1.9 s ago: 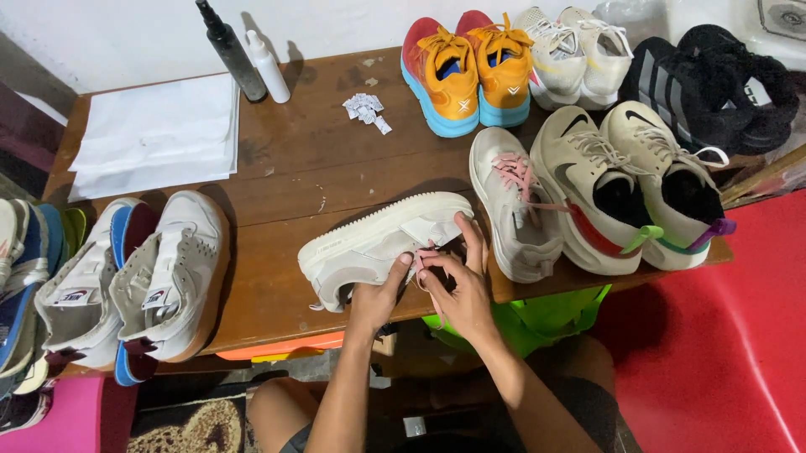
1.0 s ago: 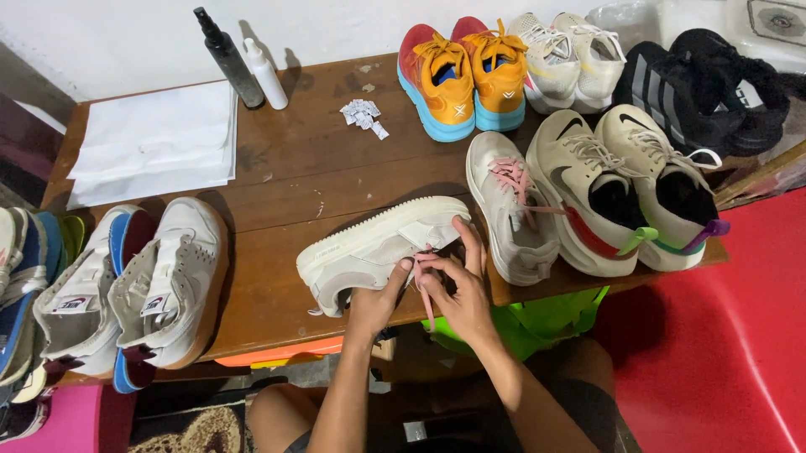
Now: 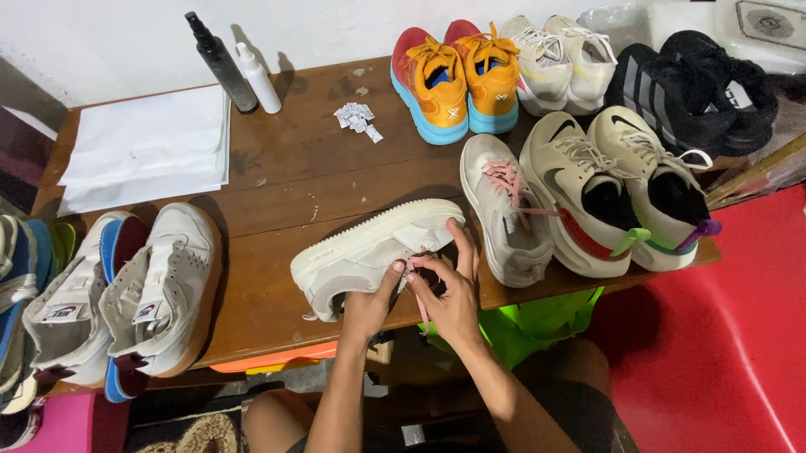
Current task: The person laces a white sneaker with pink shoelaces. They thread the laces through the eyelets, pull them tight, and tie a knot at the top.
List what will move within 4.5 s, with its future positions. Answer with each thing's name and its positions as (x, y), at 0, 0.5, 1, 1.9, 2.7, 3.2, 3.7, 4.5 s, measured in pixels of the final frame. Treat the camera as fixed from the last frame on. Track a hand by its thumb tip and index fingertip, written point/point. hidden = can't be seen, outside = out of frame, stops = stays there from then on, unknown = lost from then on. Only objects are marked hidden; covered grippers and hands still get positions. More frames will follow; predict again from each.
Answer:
right hand: (412, 274)/(413, 263) (415, 282)/(417, 277) (415, 277)/(415, 264) (413, 277)/(417, 270) (414, 277)/(417, 269) (419, 281)/(421, 277) (416, 277)/(416, 264) (418, 276)/(417, 265)

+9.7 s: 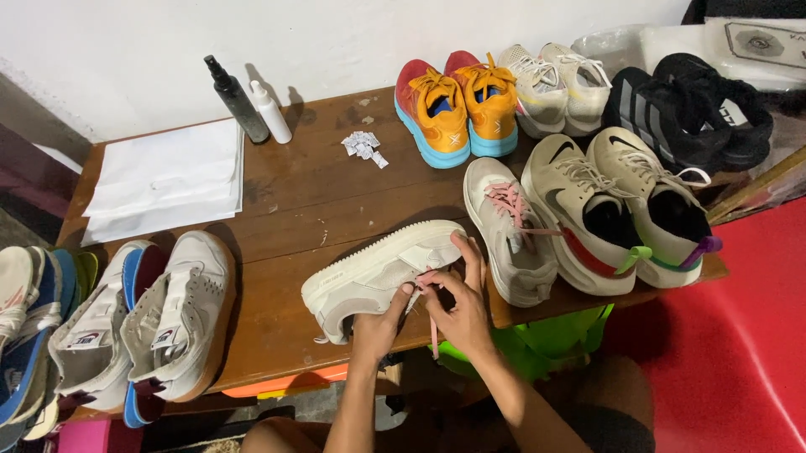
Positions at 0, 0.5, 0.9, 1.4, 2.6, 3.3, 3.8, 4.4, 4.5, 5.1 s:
left hand: (416, 286)/(386, 274) (418, 287)/(387, 275) (417, 286)/(387, 275) (419, 286)/(387, 276) (415, 281)/(394, 275) (409, 285)/(396, 272) (407, 288)/(409, 287) (406, 289)/(396, 273) (405, 288)/(401, 270) (405, 288)/(397, 276)

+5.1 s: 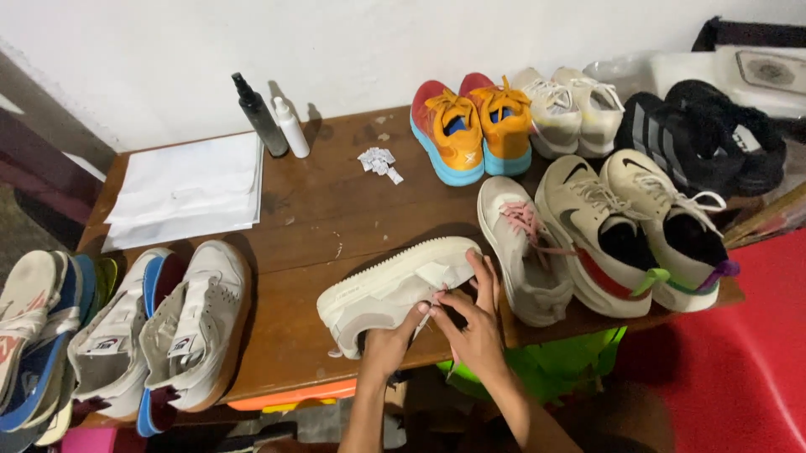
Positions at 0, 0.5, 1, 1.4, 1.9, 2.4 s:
right hand: (433, 309)/(431, 301) (437, 309)/(437, 308) (439, 306)/(435, 302) (442, 307)/(441, 307) (444, 313)/(445, 314) (440, 308)/(447, 312)

